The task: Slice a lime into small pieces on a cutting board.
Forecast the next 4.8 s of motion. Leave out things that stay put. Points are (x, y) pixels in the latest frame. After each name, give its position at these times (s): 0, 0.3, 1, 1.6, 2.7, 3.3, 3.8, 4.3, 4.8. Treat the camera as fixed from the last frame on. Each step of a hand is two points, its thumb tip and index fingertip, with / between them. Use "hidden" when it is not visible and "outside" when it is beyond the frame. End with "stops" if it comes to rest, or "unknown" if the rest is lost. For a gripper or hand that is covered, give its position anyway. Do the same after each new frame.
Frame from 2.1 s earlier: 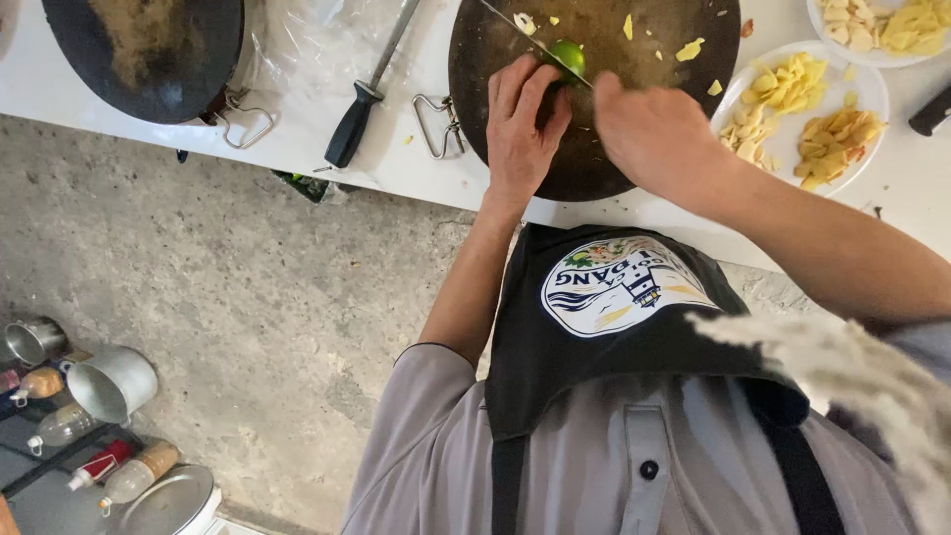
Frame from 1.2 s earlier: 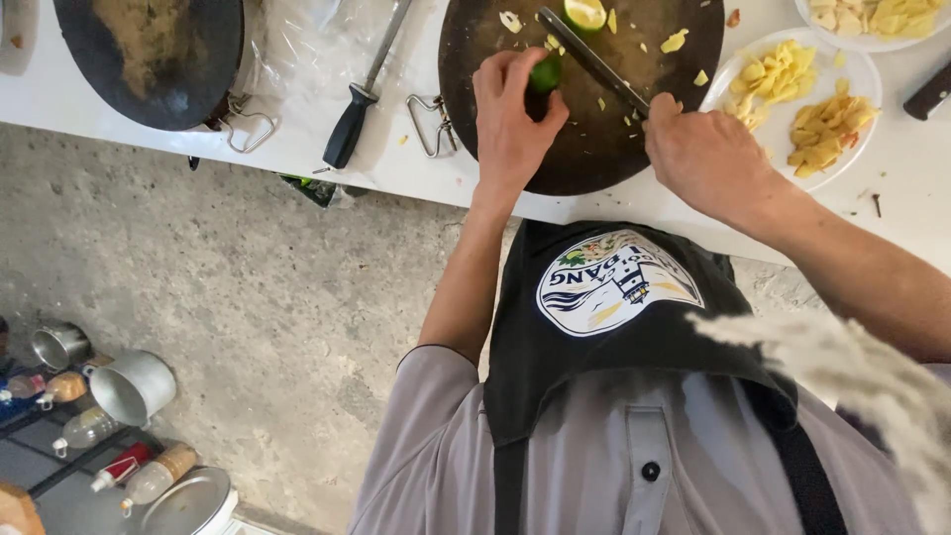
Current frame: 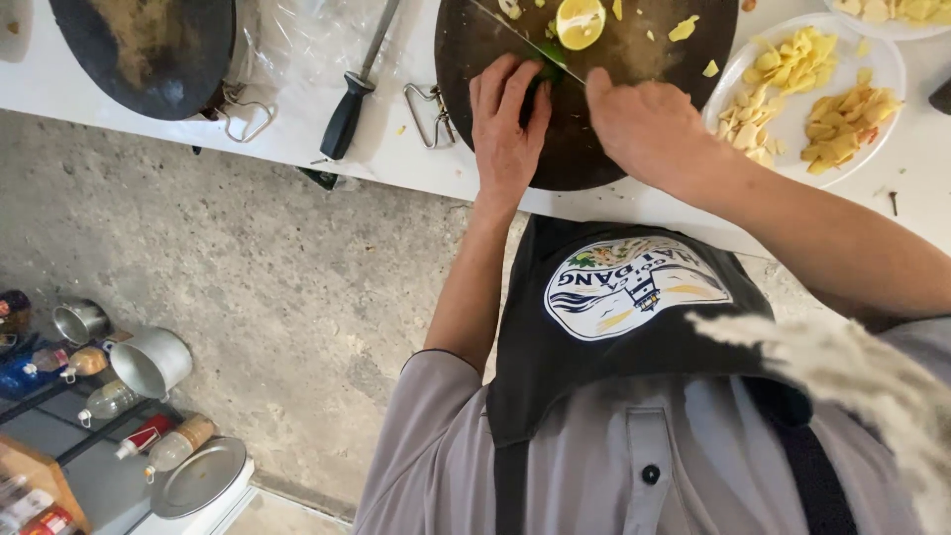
kitchen knife: (550, 58) (591, 91) (596, 97) (552, 68) (560, 82) (597, 73) (696, 116) (716, 153) (721, 157)
green lime half: (544, 62) (545, 61) (546, 70) (545, 63) (540, 68) (541, 72) (561, 83) (573, 113) (619, 108)
left hand: (541, 88)/(533, 63) (542, 86)/(534, 63) (541, 87)/(536, 68) (542, 85)/(538, 65) (534, 87)/(530, 69) (528, 80)/(518, 56) (562, 113)/(577, 61) (573, 133)/(579, 99) (618, 136)/(627, 100)
right hand: (612, 116)/(616, 97) (647, 152)/(655, 136) (668, 162)/(669, 145) (612, 127)/(617, 108) (611, 140)/(622, 127) (634, 135)/(665, 136) (725, 185)/(757, 189) (736, 215)/(766, 217) (742, 217)/(771, 218)

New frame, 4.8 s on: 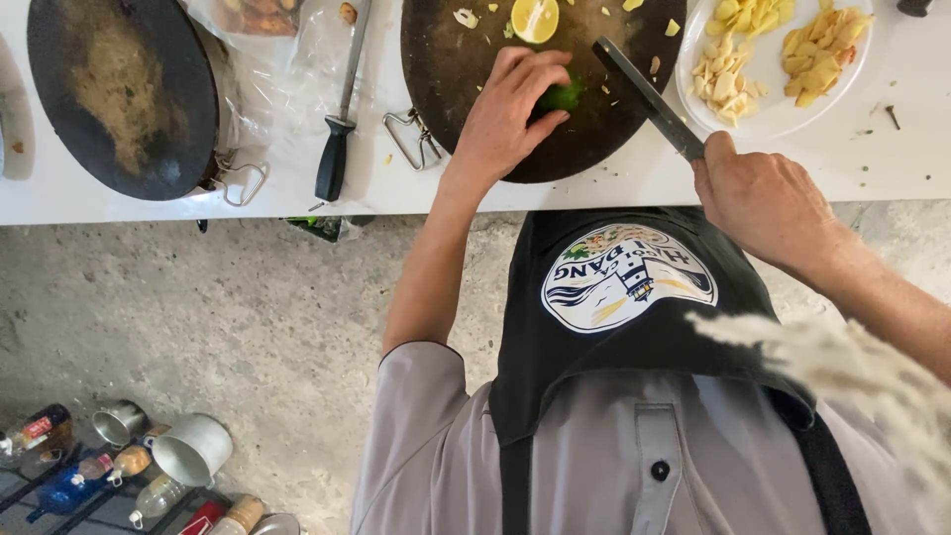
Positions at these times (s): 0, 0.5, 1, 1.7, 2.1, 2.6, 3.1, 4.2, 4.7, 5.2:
kitchen knife: (666, 119) (593, 116) (570, 101) (576, 113) (520, 86) (566, 109) (500, 71) (504, 79) (522, 80) (562, 100)
green lime half: (559, 94) (536, 103) (511, 92) (517, 87) (518, 82) (518, 87) (517, 79) stops
left hand: (566, 120)/(563, 85) (543, 130)/(525, 95) (526, 112)/(498, 83) (516, 109)/(508, 83) (518, 104)/(507, 79) (521, 104)/(504, 85) (515, 105)/(501, 85) stops
right hand: (699, 170)/(727, 166) (642, 164)/(661, 161) (633, 146)/(637, 136) (660, 162)/(657, 143) (586, 126)/(588, 112) (647, 158)/(642, 138) (564, 110)/(563, 96) (580, 123)/(576, 108) (590, 125)/(589, 102) (634, 142)/(637, 132)

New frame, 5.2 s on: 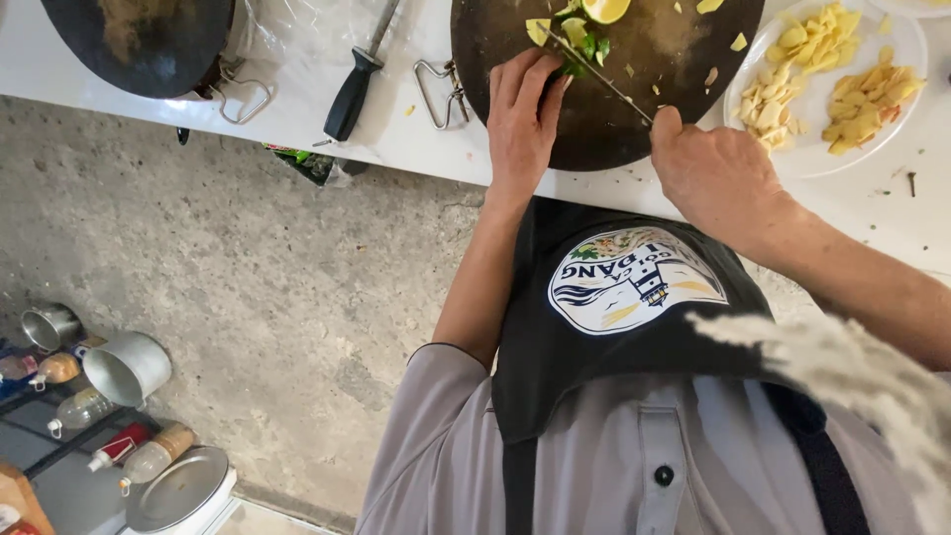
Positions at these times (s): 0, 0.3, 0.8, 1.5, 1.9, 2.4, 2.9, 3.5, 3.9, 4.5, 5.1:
kitchen knife: (617, 91) (622, 95) (632, 101) (593, 82) (617, 101) (617, 86) (600, 91) (581, 74) (609, 102) (569, 76) (618, 110)
right hand: (680, 153)/(687, 143) (688, 164)/(695, 150) (693, 165)/(700, 154) (646, 153)/(658, 140) (676, 168)/(681, 159) (672, 148)/(682, 144) (663, 153)/(668, 144) (642, 133)/(647, 117) (683, 166)/(685, 155) (633, 133)/(638, 118) (683, 170)/(689, 163)

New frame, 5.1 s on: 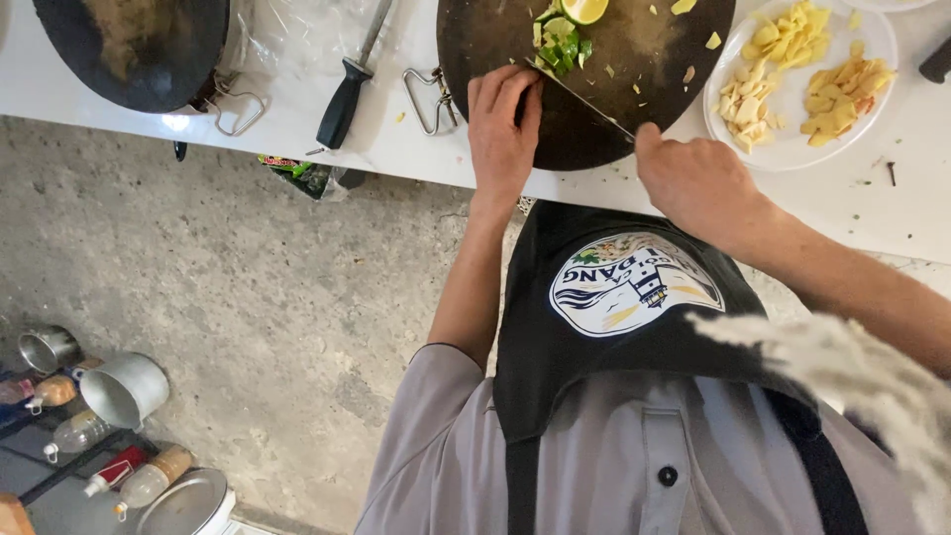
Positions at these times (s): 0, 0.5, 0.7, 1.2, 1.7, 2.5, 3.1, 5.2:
kitchen knife: (597, 111) (599, 119) (610, 115) (617, 114) (626, 111) (605, 127) (599, 132) (573, 78)
green lime half: (559, 45) (590, 40) stops
left hand: (532, 87)/(529, 73) (500, 33)/(491, 15) (516, 66)/(514, 46) (536, 78)/(523, 72) (536, 89)/(532, 75) (545, 111)/(539, 92) (548, 110)/(542, 98) unknown
right hand: (662, 167)/(668, 159) (648, 171)/(662, 165) (653, 167)/(674, 168) (653, 168)/(678, 169) (660, 170)/(687, 169) (650, 183)/(675, 181) (649, 186)/(669, 186) (605, 131)/(625, 127)

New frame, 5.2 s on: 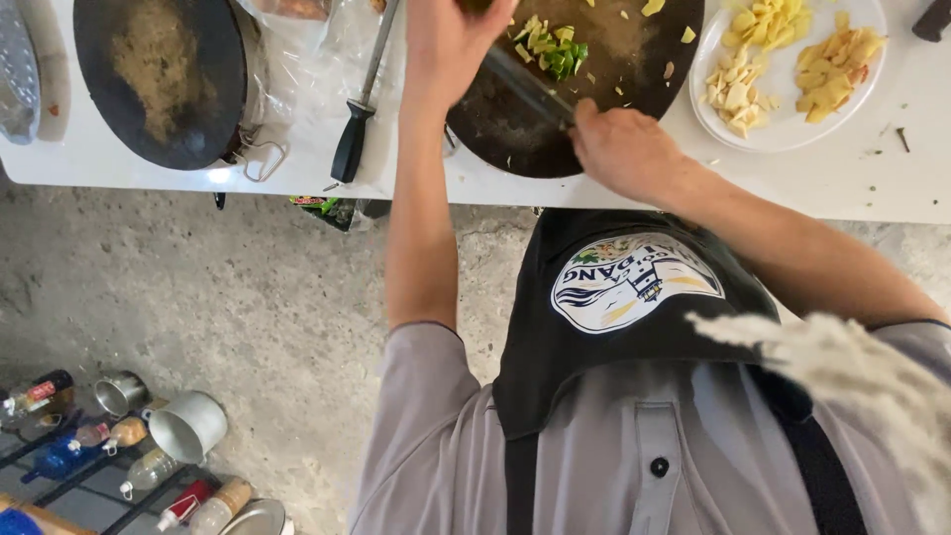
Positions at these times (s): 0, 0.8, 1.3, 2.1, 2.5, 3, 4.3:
kitchen knife: (536, 92) (553, 104) (497, 69) (550, 105) (537, 99) (548, 114) (592, 93)
green lime half: hidden (498, 87) (497, 79) (520, 89) stops
right hand: (574, 137)/(594, 130) (622, 157)/(624, 144) (559, 117)/(558, 100) (614, 156)/(618, 150) (589, 142)/(591, 129) (617, 167)/(619, 156) (624, 148)/(655, 149)

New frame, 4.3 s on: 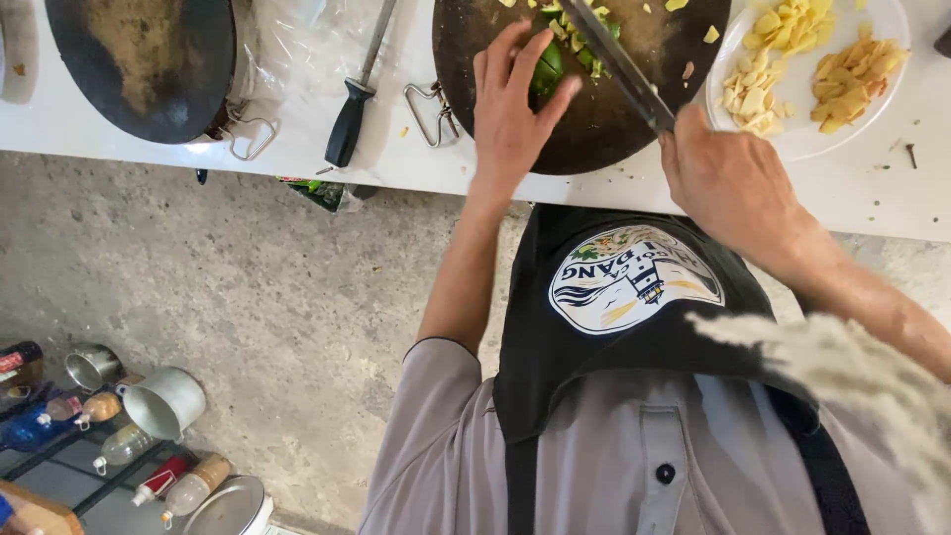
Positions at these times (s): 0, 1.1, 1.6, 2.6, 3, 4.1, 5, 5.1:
kitchen knife: (632, 79) (600, 100) (536, 60) (536, 57) (534, 56) (526, 58) (575, 85) (572, 97)
left hand: (567, 80)/(545, 36) (544, 95)/(526, 62) (536, 92)/(526, 64) (535, 93)/(522, 71) (537, 93)/(526, 73) (530, 91)/(517, 73) stops
right hand: (660, 140)/(693, 144) (666, 160)/(674, 149) (602, 118)/(605, 103) (599, 116)/(599, 96) (596, 122)/(601, 100) (597, 120)/(601, 104) (631, 142)/(649, 136) (643, 151)/(651, 141)

